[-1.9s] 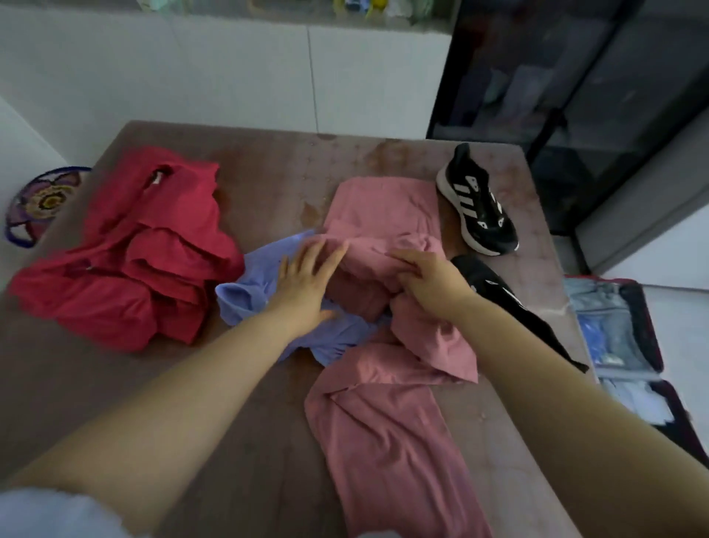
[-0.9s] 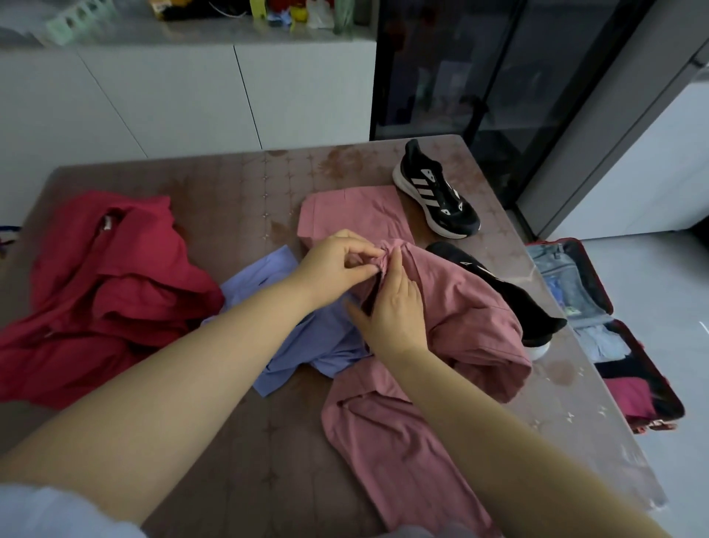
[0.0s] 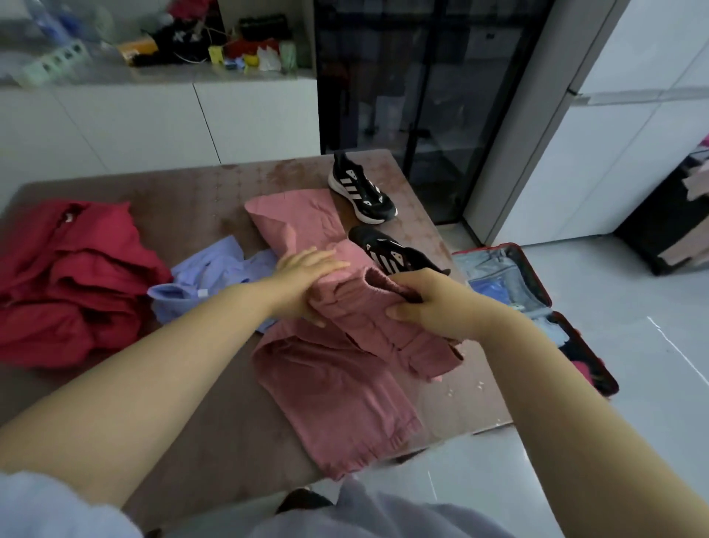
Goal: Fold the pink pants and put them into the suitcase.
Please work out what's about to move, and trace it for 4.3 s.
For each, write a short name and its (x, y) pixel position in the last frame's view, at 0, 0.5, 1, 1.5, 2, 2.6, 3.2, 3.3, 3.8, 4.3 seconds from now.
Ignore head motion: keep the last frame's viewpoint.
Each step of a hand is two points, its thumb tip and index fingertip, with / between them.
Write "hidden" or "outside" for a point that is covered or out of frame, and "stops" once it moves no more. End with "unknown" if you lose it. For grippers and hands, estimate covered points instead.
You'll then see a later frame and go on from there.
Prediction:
pink pants: (349, 327) (444, 414) (452, 526) (447, 527) (426, 481) (410, 504) outside outside outside outside
left hand: (325, 320)/(347, 259) (461, 477)/(437, 450) outside outside (341, 438)/(312, 384) outside/(384, 517) outside outside (397, 515)/(386, 471) outside/(412, 477)
right hand: (387, 311)/(378, 307) (579, 404)/(556, 401) (527, 449)/(477, 419) (526, 459)/(476, 433) (543, 461)/(515, 441) (500, 475)/(467, 434) (472, 522)/(433, 492) (464, 533)/(426, 501) outside/(459, 418) (491, 469)/(494, 450)

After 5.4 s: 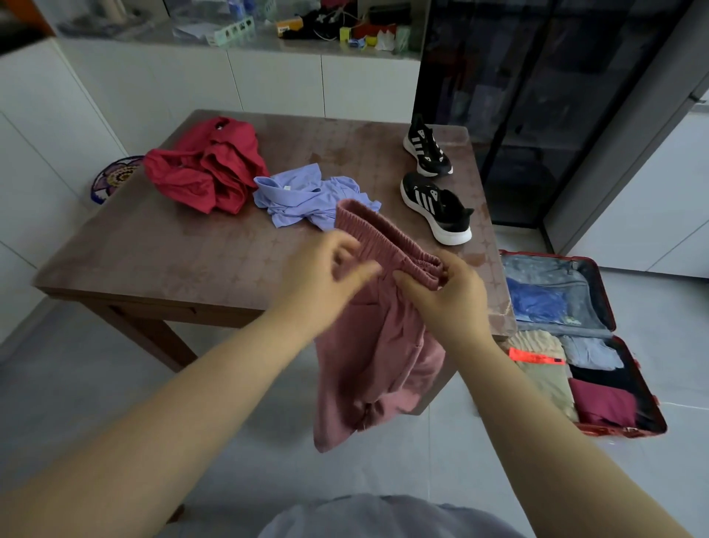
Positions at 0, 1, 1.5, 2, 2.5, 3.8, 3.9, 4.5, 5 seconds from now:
pink pants: (371, 333) (383, 312) (371, 302) (366, 331) (361, 331) (355, 224) (360, 223) (361, 243) (358, 240)
left hand: (378, 266)/(354, 236) (288, 225)/(292, 193) (281, 233)/(281, 225) (362, 236)/(368, 230) (366, 238)/(363, 232) (314, 134)/(316, 129) (319, 137)/(318, 132) (320, 178)/(326, 171) (317, 194)/(334, 173)
right hand: (395, 273)/(413, 272) (521, 220)/(515, 212) (456, 249)/(471, 252) (379, 259)/(382, 242) (400, 276)/(410, 218) (404, 126)/(413, 102) (404, 129)/(412, 109) (387, 171)/(391, 165) (385, 211)/(390, 193)

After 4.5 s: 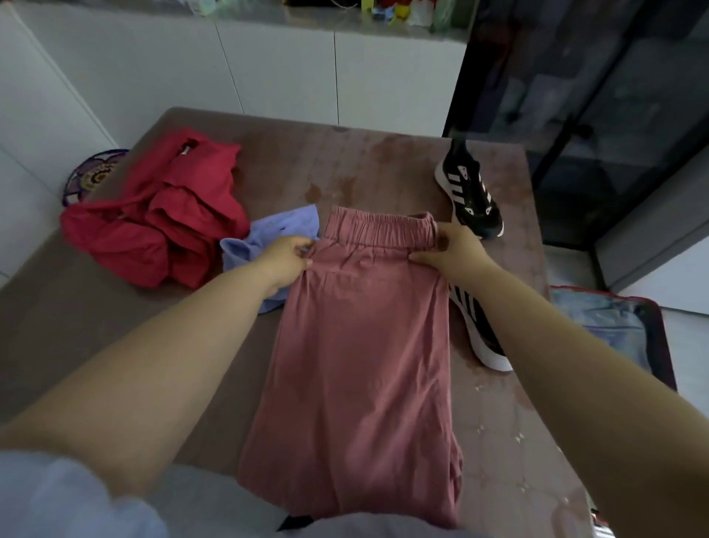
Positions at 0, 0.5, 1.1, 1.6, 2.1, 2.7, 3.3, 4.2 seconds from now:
pink pants: (363, 372) (354, 404) (349, 425) (345, 427) (355, 431) (358, 334) (361, 430) (357, 454)
left hand: (309, 261)/(319, 245) (301, 295)/(327, 269) (283, 389)/(326, 372) (321, 399)/(323, 330) (322, 366)/(323, 334) (317, 200)/(292, 190) (302, 354)/(301, 339) (318, 433)/(309, 388)
right hand: (410, 259)/(417, 244) (402, 344)/(412, 322) (409, 455)/(369, 404) (367, 424)/(377, 377) (400, 393)/(430, 388) (429, 213)/(447, 201) (408, 370)/(421, 352) (385, 474)/(432, 447)

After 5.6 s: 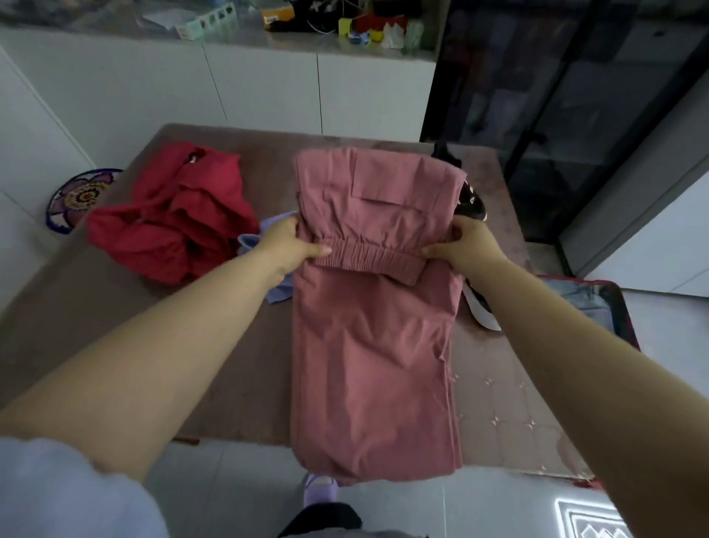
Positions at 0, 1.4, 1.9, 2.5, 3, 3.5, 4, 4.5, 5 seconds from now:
pink pants: (374, 316) (370, 378) (369, 379) (380, 371) (383, 276) (360, 361) (363, 373) (357, 366) (359, 365)
left hand: (331, 254)/(321, 228) (307, 345)/(267, 314) (324, 317)/(320, 283) (318, 315)/(300, 306) (296, 167)/(282, 156) (287, 364)/(294, 355) (295, 405)/(299, 394) (325, 331)/(292, 303) (317, 327)/(308, 313)
right hand: (421, 256)/(429, 231) (406, 370)/(436, 330) (394, 331)/(403, 281) (418, 347)/(427, 322) (433, 200)/(438, 170) (411, 354)/(408, 346) (390, 432)/(385, 377) (387, 406)/(374, 365) (393, 331)/(397, 280)

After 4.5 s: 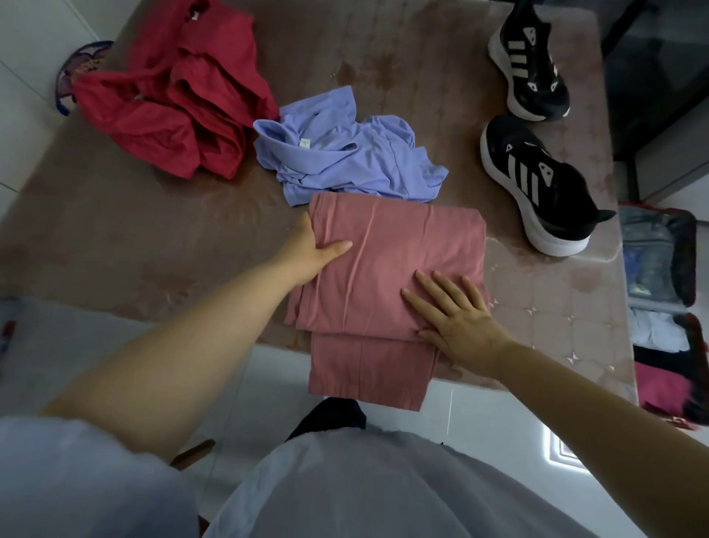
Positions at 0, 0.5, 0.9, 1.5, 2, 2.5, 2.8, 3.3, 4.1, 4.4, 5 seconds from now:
pink pants: (385, 283) (387, 281) (392, 282) (379, 248) (381, 307) (381, 303) (384, 304) (385, 302) (393, 307) (394, 302) (391, 298)
left hand: (352, 241)/(316, 208) (343, 236)/(333, 220) (340, 244)/(330, 216) (318, 261)/(322, 227) (329, 301)/(347, 273) (359, 308)/(346, 257) (337, 299)/(281, 252) (343, 277)/(310, 254) (354, 291)/(342, 272) (356, 282)/(343, 266) (358, 277)/(313, 264)
right hand: (415, 326)/(405, 283) (430, 247)/(442, 187) (434, 248)/(447, 226) (455, 274)/(446, 253) (384, 337)/(393, 278) (363, 336)/(379, 265) (420, 305)/(468, 232) (416, 302)/(438, 220) (432, 297)/(447, 287) (433, 292)/(448, 281) (430, 290)/(492, 275)

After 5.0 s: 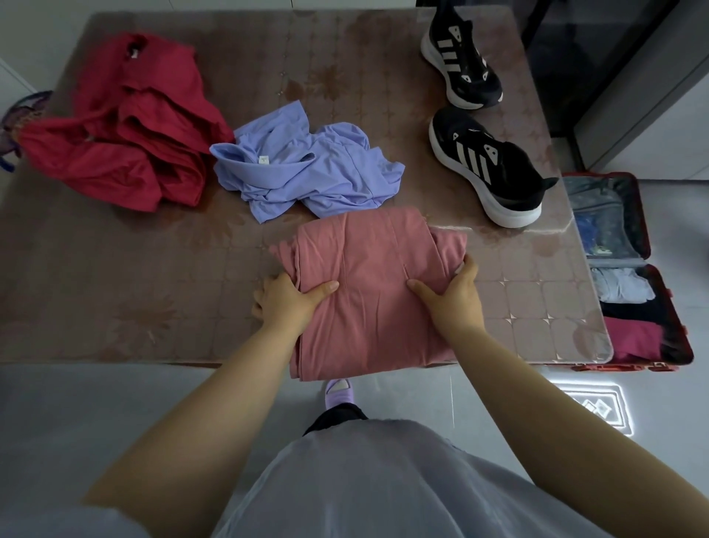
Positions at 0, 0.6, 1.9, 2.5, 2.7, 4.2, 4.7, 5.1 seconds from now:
pink pants: (371, 293) (385, 281) (383, 264) (438, 295) (465, 325) outside outside outside
left hand: (337, 278)/(291, 275) (340, 268)/(315, 242) (338, 247)/(327, 231) (382, 277)/(359, 263) (409, 303)/(388, 290) outside outside/(706, 266) (667, 279)/(647, 285)
right hand: (406, 278)/(461, 254) (435, 250)/(492, 220) (430, 258)/(453, 219) (495, 275)/(498, 229) (520, 302)/(523, 260) outside outside outside

